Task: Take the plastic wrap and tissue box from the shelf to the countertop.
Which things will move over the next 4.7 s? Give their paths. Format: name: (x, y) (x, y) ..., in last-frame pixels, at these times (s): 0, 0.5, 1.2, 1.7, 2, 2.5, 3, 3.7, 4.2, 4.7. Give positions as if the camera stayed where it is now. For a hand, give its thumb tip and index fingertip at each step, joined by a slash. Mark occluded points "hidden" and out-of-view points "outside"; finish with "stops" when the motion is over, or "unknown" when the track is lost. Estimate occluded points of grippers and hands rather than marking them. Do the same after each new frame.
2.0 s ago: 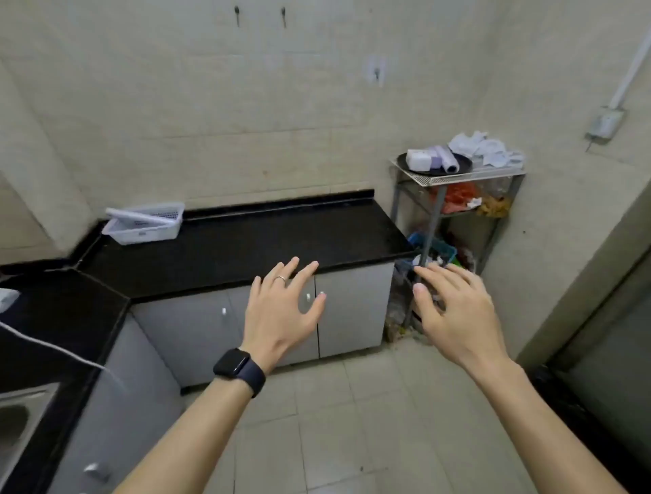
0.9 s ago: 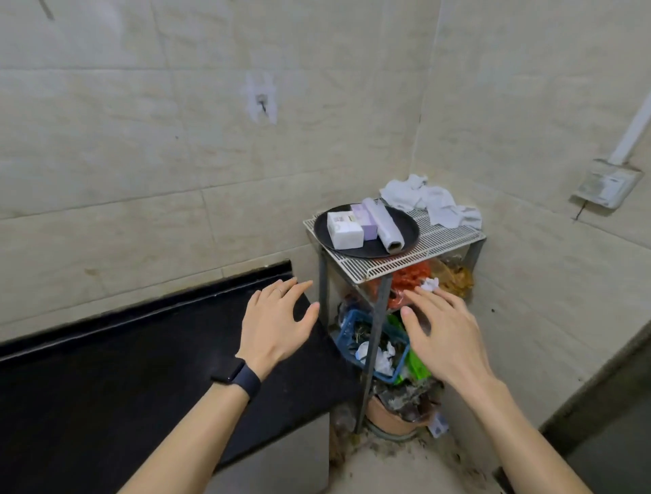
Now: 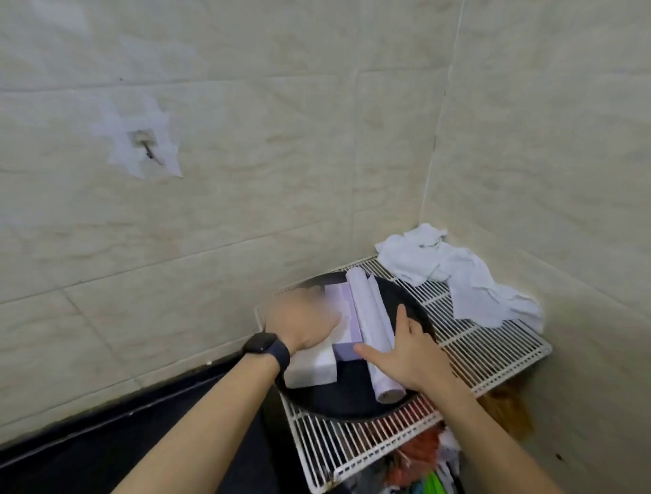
purple cardboard box: (344, 320) (345, 318) (225, 321) outside outside outside outside stops
printed plastic wrap sleeve: (372, 331) (375, 332) (317, 318) outside outside outside outside stops
white tissue pack with green and brown print: (310, 362) (310, 362) (310, 362) (310, 362) (310, 362) (310, 362) (310, 362) (305, 339) (308, 340) (216, 400)
left hand: (338, 311)/(317, 290) (362, 309)/(328, 303) (223, 313)/(223, 303) outside outside outside outside (268, 356)/(260, 326) (269, 367)/(266, 339) outside/(99, 483)
right hand: (356, 342)/(403, 304) (366, 343)/(382, 348) (316, 347)/(315, 328) outside outside outside outside (278, 363)/(310, 323) (279, 376)/(311, 332) (201, 444)/(226, 379)

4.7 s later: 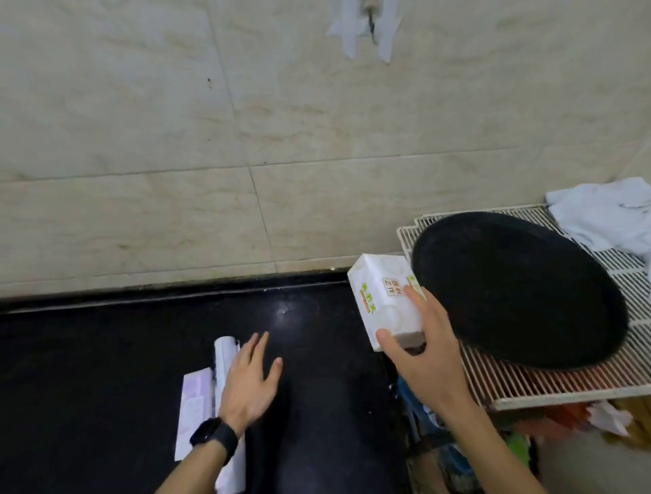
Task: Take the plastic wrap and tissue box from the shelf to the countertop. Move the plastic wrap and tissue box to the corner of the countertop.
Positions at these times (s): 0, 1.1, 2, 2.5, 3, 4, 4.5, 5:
purple cardboard box: (194, 410) (162, 412) outside outside outside outside outside outside
printed plastic wrap sleeve: (228, 407) (228, 407) (177, 430) outside outside outside outside outside
white tissue pack with green and brown print: (387, 300) (296, 407) (294, 413) stops
left hand: (278, 358)/(264, 333) (203, 436)/(179, 410) outside outside outside outside outside outside
right hand: (382, 333)/(407, 285) (265, 447)/(295, 407) (166, 469)/(187, 451) outside outside outside outside outside

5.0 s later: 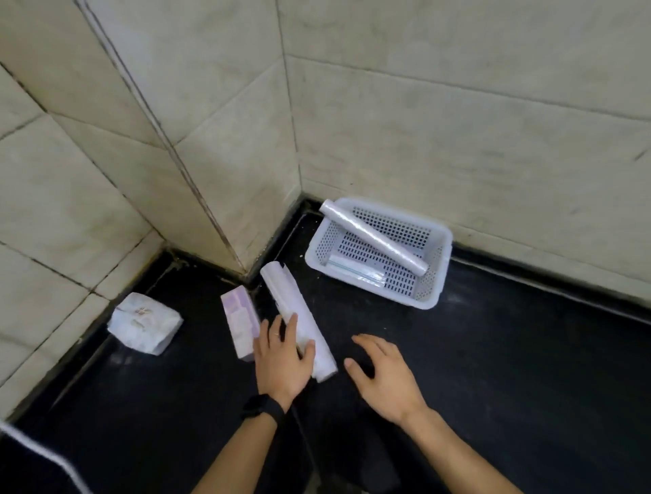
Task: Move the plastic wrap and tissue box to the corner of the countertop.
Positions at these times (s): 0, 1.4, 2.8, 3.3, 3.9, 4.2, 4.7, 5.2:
white tissue pack with green and brown print: outside outside outside outside (406, 415) (379, 351) (363, 335) (361, 338)
left hand: (311, 338)/(292, 312) outside outside outside (305, 492)/(282, 446) (286, 420)/(266, 387) (291, 401)/(276, 375) (283, 398)/(270, 370)
right hand: (349, 359)/(354, 333) outside outside outside (422, 477)/(430, 404) (383, 387)/(397, 338) (357, 363)/(377, 329) (342, 364)/(372, 331)

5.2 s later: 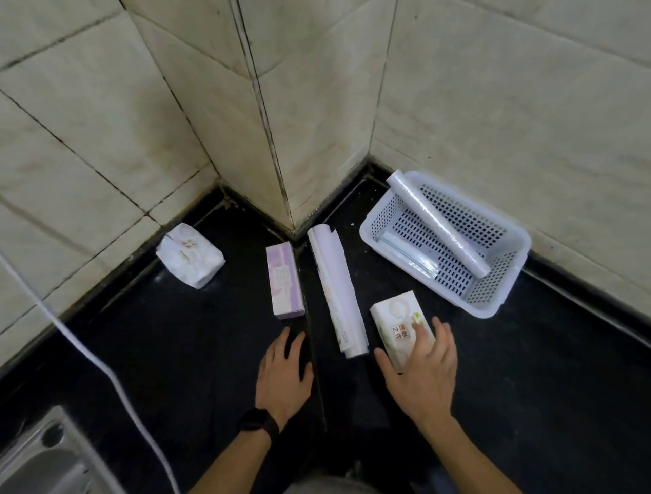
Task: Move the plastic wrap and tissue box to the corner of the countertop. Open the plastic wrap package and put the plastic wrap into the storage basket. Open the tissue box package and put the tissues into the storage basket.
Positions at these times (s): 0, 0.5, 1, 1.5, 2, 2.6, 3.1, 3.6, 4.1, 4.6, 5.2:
printed plastic wrap sleeve: (338, 290) (334, 277) (372, 299) (436, 289) (341, 270) (339, 349) (315, 338) stops
thick plastic wrap roll: hidden hidden hidden hidden (496, 353) (460, 374) (451, 298) (427, 235) (436, 230) stops
left hand: (310, 364)/(302, 334) (307, 310)/(295, 281) (382, 290)/(377, 286) (466, 296)/(454, 281) (373, 275)/(360, 270) (370, 336)/(336, 324) (395, 245)/(390, 234) (397, 188)/(387, 178) (425, 209)/(406, 177) (414, 212)/(399, 171) (344, 305)/(333, 274)
right hand: (378, 350)/(416, 326) (332, 330)/(361, 300) (386, 364)/(393, 321) (555, 394)/(511, 382) (631, 436)/(595, 437) (585, 445)/(559, 456) (551, 347)/(520, 349) (497, 293)/(528, 287) (492, 294)/(517, 284) (493, 293)/(516, 281) (470, 336)/(479, 304)

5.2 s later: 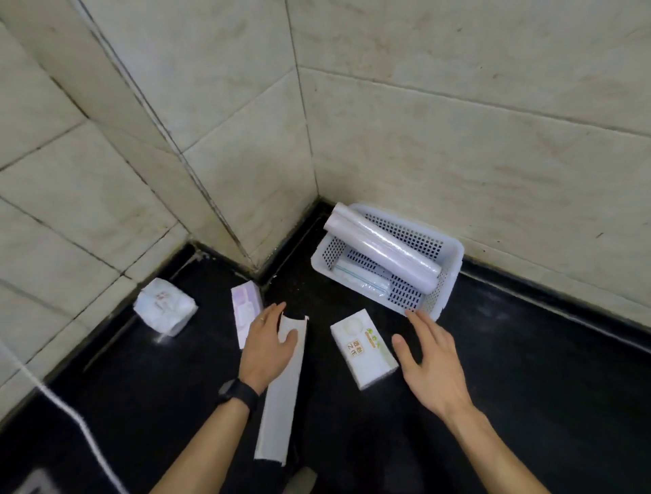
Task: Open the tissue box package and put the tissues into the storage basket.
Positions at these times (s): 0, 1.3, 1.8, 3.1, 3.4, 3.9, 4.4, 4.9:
purple cardboard box: (246, 311) (250, 311) (305, 331) (357, 391) (365, 392) (409, 396) (407, 394) (433, 396)
bundle of clear bags with blue stripe: hidden hidden hidden hidden hidden hidden (413, 397) (437, 398)
left hand: (294, 328)/(283, 302) (258, 321)/(236, 314) (313, 353)/(287, 326) (360, 411)/(371, 370) (368, 416)/(375, 369) (403, 431)/(409, 385) (403, 425)/(418, 371) (446, 432)/(438, 359)
right hand: (397, 336)/(409, 308) (339, 353)/(349, 327) (335, 391)/(342, 356) (378, 403)/(401, 397) (391, 403)/(408, 397) (469, 383)/(469, 382) (425, 397)/(429, 390) (447, 432)/(468, 394)

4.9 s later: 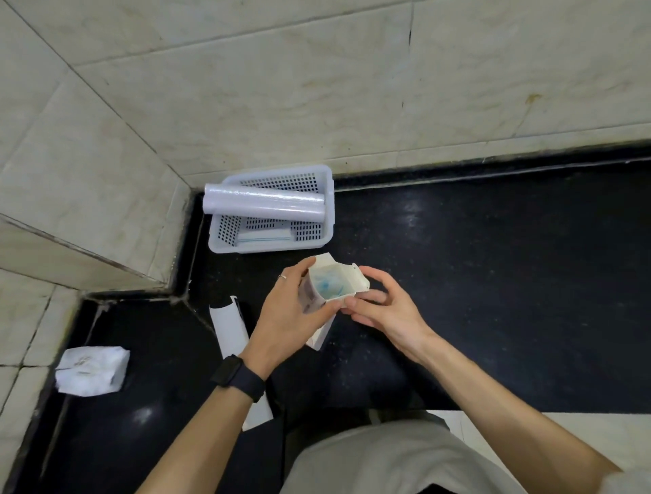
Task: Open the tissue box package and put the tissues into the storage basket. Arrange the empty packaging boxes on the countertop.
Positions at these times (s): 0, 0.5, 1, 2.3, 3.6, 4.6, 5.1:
purple cardboard box: (330, 285) (343, 293) (337, 300) (395, 282) (400, 301) stops
bundle of clear bags with blue stripe: (330, 283) (345, 295) (351, 300) (499, 271) (273, 240) (253, 235) (253, 236)
left hand: (342, 302)/(317, 255) (345, 314)/(338, 259) (351, 318)/(347, 262) (418, 303)/(423, 250) (251, 241)/(243, 224) (223, 243)/(205, 229) (241, 268)/(223, 246)
right hand: (344, 301)/(355, 269) (361, 301)/(349, 276) (353, 313)/(337, 277) (525, 291)/(545, 293) (311, 241)/(301, 229) (278, 238)/(279, 224) (295, 237)/(293, 221)

